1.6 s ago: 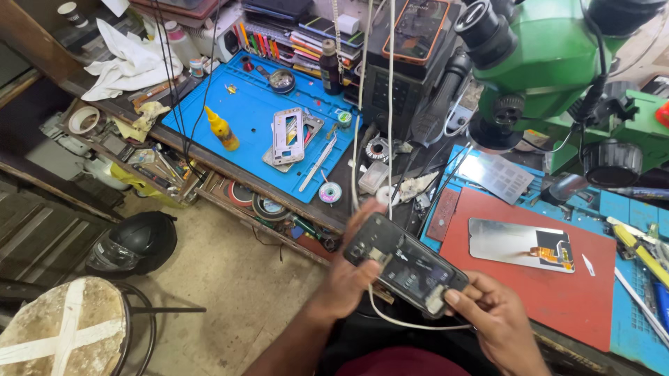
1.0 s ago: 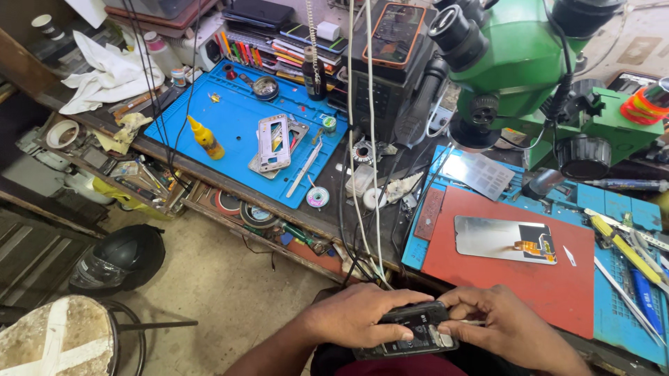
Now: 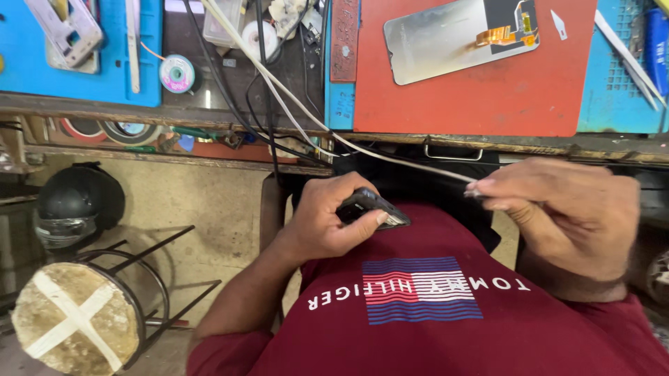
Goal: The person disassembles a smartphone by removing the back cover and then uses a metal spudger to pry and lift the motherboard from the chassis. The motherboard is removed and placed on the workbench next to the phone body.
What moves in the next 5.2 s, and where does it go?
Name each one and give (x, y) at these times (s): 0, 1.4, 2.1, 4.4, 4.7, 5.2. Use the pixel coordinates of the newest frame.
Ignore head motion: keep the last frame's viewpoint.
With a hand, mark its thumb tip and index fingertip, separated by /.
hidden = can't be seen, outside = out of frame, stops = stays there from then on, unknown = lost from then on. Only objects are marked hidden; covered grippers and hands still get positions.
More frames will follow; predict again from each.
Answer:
black smartphone with exposed back: (374, 210) (389, 221) (393, 225) (407, 111) (376, 92) (371, 99)
white charging cable: (350, 144) (352, 143) (365, 144) (441, 184) (435, 188) (437, 190)
dark blue intact smartphone: hidden hidden hidden outside outside (633, 26)
left hand: (383, 212)/(374, 203) (389, 232)/(390, 209) (404, 235)/(398, 221) (402, 96)/(398, 47) (393, 94)/(385, 35) (359, 121)/(355, 72)
right hand: (488, 195)/(487, 185) (433, 224)/(430, 214) (433, 234)/(428, 221) outside outside (659, 101)/(639, 3)

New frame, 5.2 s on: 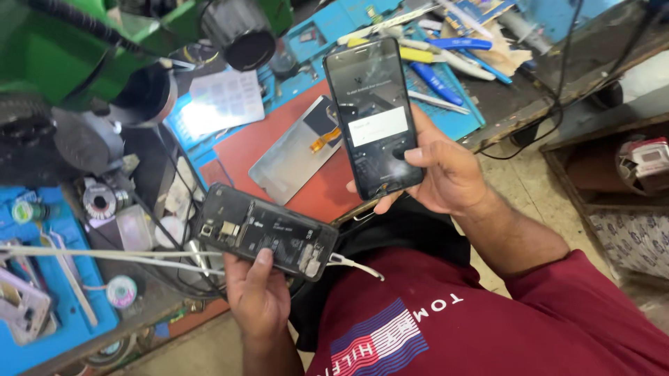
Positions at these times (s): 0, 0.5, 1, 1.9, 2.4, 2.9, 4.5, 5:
white charging cable: (355, 265) (357, 267) (357, 267) (357, 266) (357, 268) (358, 269) (269, 290) (298, 306)
dark blue intact smartphone: (373, 118) (358, 128) (360, 127) (382, 134) (405, 97) (462, 61) hidden hidden
right hand: (416, 155)/(373, 98) (387, 199)/(361, 112) (391, 157)/(360, 112) (426, 113)/(359, 125) (424, 118)/(421, 61) (472, 77)/(483, 26) unknown

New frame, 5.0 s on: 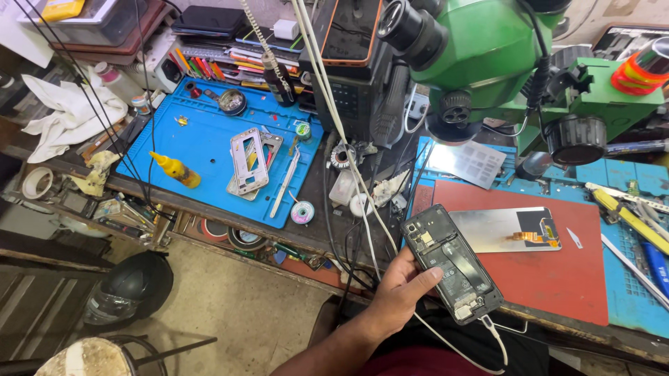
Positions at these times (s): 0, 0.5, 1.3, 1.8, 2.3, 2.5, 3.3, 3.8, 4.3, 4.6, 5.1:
black smartphone with exposed back: (452, 264) (455, 265) (476, 265) (480, 272) (477, 273) (476, 272) (475, 284) (495, 263) (495, 264) (498, 263) (502, 260)
white charging cable: (429, 327) (437, 328) (438, 324) (452, 320) (457, 316) (458, 315) (458, 310) (434, 342) (428, 342) (426, 341) (428, 334)
left hand: (436, 271)/(442, 246) (443, 276)/(449, 256) (463, 243)/(465, 224) (458, 246)/(454, 224) (470, 274)/(463, 230) (466, 273)/(458, 228) (465, 274)/(465, 224) (498, 235)/(507, 228) (508, 244)/(510, 234) (508, 239)/(514, 229) (482, 221)/(495, 210)

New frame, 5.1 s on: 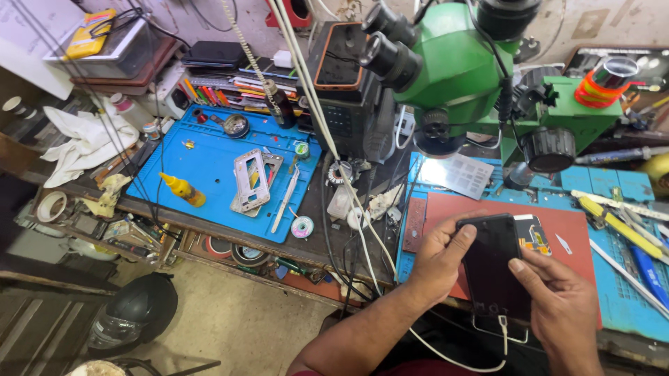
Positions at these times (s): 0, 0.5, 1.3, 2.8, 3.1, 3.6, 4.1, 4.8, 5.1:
black smartphone with exposed back: (493, 267) (494, 260) (499, 266) (470, 281) (467, 289) (457, 288) (502, 290) (510, 265) (513, 268)
white charging cable: (423, 343) (430, 331) (432, 330) (396, 284) (400, 290) (375, 272) (384, 283) stops
left hand: (471, 229)/(483, 218) (467, 224)/(482, 216) (492, 250)/(493, 215) (499, 303)/(483, 243) (502, 317)/(488, 259) (499, 314)/(483, 261) (503, 314)/(475, 240) (517, 283)/(467, 212) (527, 289)/(476, 213)
right hand: (517, 268)/(520, 251) (522, 276)/(517, 253) (527, 303)/(520, 282) (517, 327)/(518, 315) (510, 341)/(517, 323) (514, 352)/(524, 339) (553, 372)/(566, 362) (557, 334)/(566, 318) (558, 324)/(559, 312)

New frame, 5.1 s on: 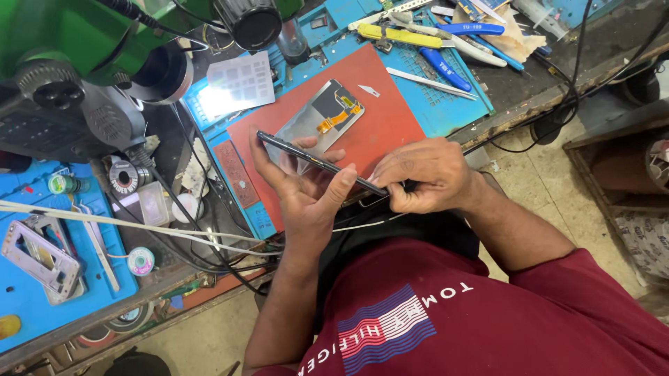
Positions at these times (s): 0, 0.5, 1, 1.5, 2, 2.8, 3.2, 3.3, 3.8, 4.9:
black smartphone with exposed back: (322, 165) (320, 162) (326, 163) (330, 164) (336, 163) (324, 163) (323, 163) (323, 165) (311, 171) (342, 184)
left hand: (346, 173)/(256, 133) (356, 173)/(256, 129) (382, 180)/(263, 122) (366, 183)/(271, 117) (373, 178)/(283, 117) (336, 186)/(290, 102) (338, 189)/(305, 105) (338, 190)/(285, 112) (303, 178)/(265, 166) (331, 205)/(320, 199)
right hand: (386, 185)/(377, 177) (391, 191)/(376, 171) (369, 162)/(348, 124) (371, 155)/(350, 121) (390, 149)/(370, 130) (378, 156)/(346, 123) (376, 148)/(348, 132) (380, 143)/(354, 133) (388, 151)/(373, 153) (373, 215)/(319, 156)

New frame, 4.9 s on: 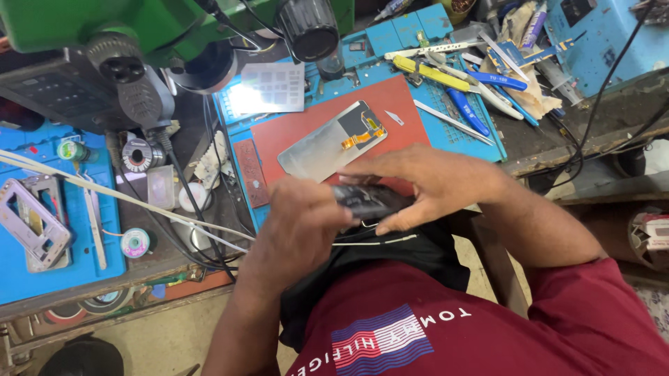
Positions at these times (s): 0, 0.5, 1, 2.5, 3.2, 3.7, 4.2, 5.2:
black smartphone with exposed back: (364, 202) (341, 254) (330, 192) (369, 266) (366, 262) (298, 188) (276, 165) (261, 157)
left hand: (349, 220)/(343, 213) (243, 219)/(330, 193) (295, 196)/(335, 153) (338, 244)/(354, 205) (336, 248)/(352, 208) (252, 200)/(277, 153) (265, 179)/(239, 150) (281, 161)/(197, 147)
right hand: (387, 237)/(345, 171) (401, 245)/(321, 201) (346, 226)/(353, 138) (380, 248)/(361, 208) (382, 260)/(372, 209) (350, 262)/(369, 189) (350, 208)/(347, 169) (335, 190)/(326, 174)

